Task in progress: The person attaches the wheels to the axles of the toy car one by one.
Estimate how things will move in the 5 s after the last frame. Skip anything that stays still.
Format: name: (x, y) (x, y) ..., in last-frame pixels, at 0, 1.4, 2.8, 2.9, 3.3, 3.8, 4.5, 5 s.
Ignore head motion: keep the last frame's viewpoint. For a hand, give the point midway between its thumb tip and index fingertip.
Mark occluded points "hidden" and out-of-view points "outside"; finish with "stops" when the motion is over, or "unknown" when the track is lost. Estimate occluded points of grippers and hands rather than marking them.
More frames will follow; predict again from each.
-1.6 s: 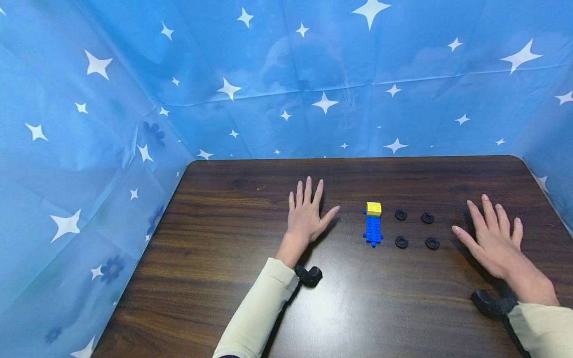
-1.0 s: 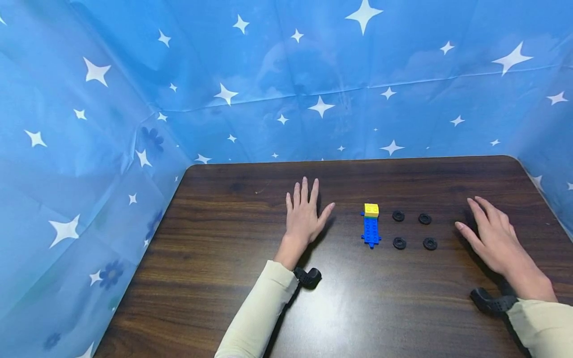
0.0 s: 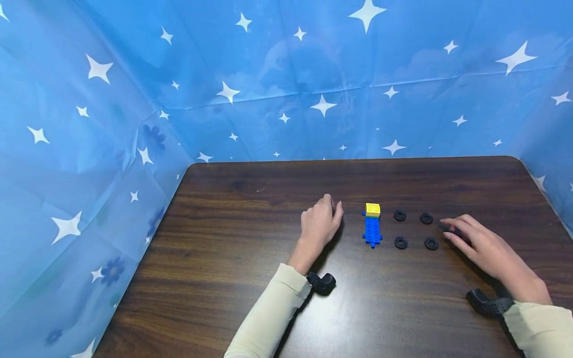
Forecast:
black toy wheel: (432, 244) (432, 244) (432, 244) (432, 244) (432, 244) (433, 246) (430, 239) (423, 235)
left hand: (326, 205) (344, 214) (361, 219) stops
right hand: (425, 225) (419, 239) (417, 241) (417, 241) (417, 241) (417, 241) (414, 235) (408, 231)

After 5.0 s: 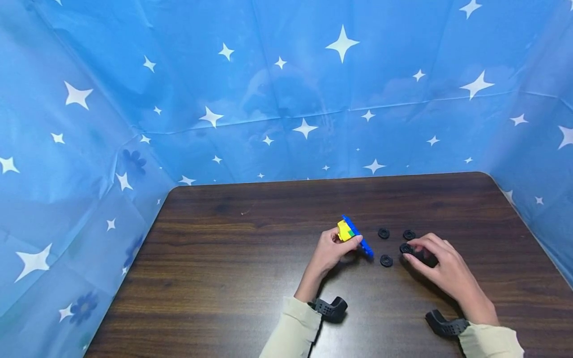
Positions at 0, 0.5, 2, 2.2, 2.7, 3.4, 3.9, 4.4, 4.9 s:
blue and yellow toy car body: (354, 237) (355, 236) (355, 234) (358, 235) (361, 237) (363, 239) stops
black toy wheel: (406, 250) (406, 249) (402, 248) (403, 246) (394, 239) (384, 234) (379, 234) stops
right hand: (393, 246) (393, 246) (390, 245) (391, 243) (382, 237) (372, 234) (368, 233) stops

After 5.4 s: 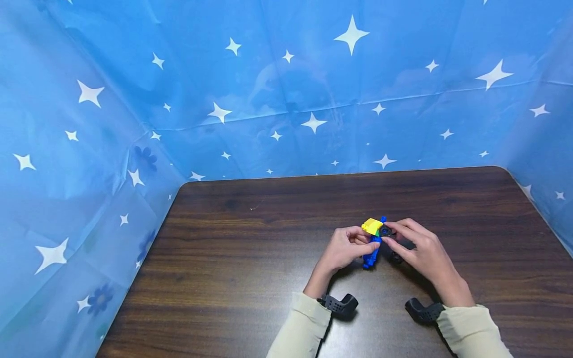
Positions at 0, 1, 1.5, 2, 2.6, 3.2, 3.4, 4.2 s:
black toy wheel: (385, 232) (381, 231) (380, 229) (377, 226) (374, 222) (371, 219) stops
left hand: (363, 238) (359, 238) (361, 237) (359, 235) (357, 231) stops
right hand: (371, 227) (370, 228) (370, 227) (374, 226) (379, 236) (387, 239) (387, 244) (386, 249)

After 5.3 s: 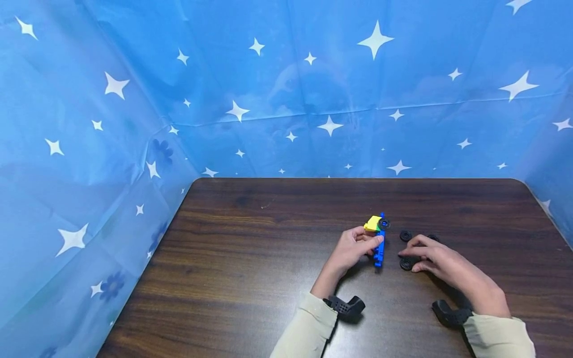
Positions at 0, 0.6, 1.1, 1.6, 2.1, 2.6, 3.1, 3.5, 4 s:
black toy wheel: (406, 264) (406, 264) (408, 262) (407, 262) (406, 257) (404, 257) (399, 253) (396, 250) (390, 251)
right hand: (390, 255) (391, 257) (393, 257) (394, 254) (393, 252) (391, 252) (388, 250) (384, 246) (379, 247)

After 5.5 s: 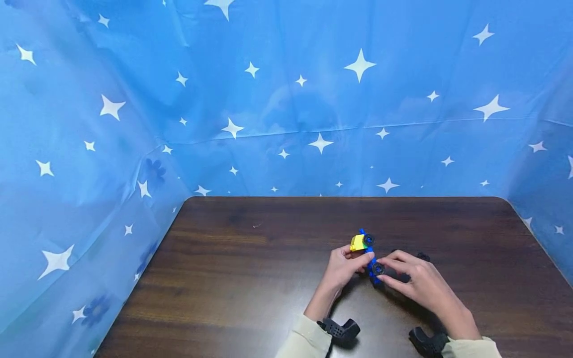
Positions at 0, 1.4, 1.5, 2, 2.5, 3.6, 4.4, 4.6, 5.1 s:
blue and yellow toy car body: (369, 254) (364, 248) (365, 249) (368, 247) (371, 242) (377, 247) (383, 256) (387, 259) (393, 264)
black toy wheel: (378, 270) (381, 259) (382, 259) (381, 259) (384, 254) (390, 254) hidden hidden hidden
left hand: (358, 248) (356, 241) (357, 241) (357, 239) (356, 241) (367, 245) (376, 249) (378, 252) (377, 254)
right hand: (367, 264) (369, 253) (369, 253) (370, 253) (370, 249) (376, 252) (385, 251) stops

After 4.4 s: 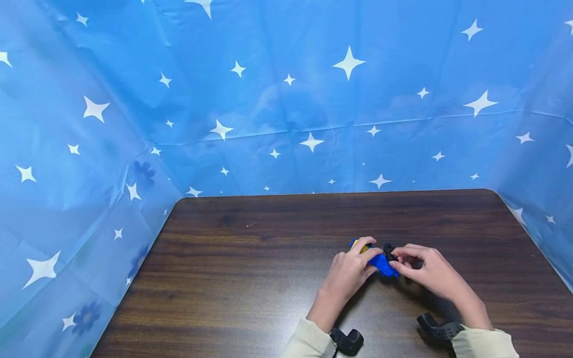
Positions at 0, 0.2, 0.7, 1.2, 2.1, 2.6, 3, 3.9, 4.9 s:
blue and yellow toy car body: (376, 260) (379, 262) (386, 267) (384, 264) (367, 255) (365, 257) (364, 260) stops
left hand: (368, 252) (370, 255) (370, 257) (371, 257) (356, 243) (354, 246) (353, 249) stops
right hand: (377, 254) (379, 255) (380, 255) (390, 244) (404, 241) (407, 243) (404, 244) (400, 244) (399, 246)

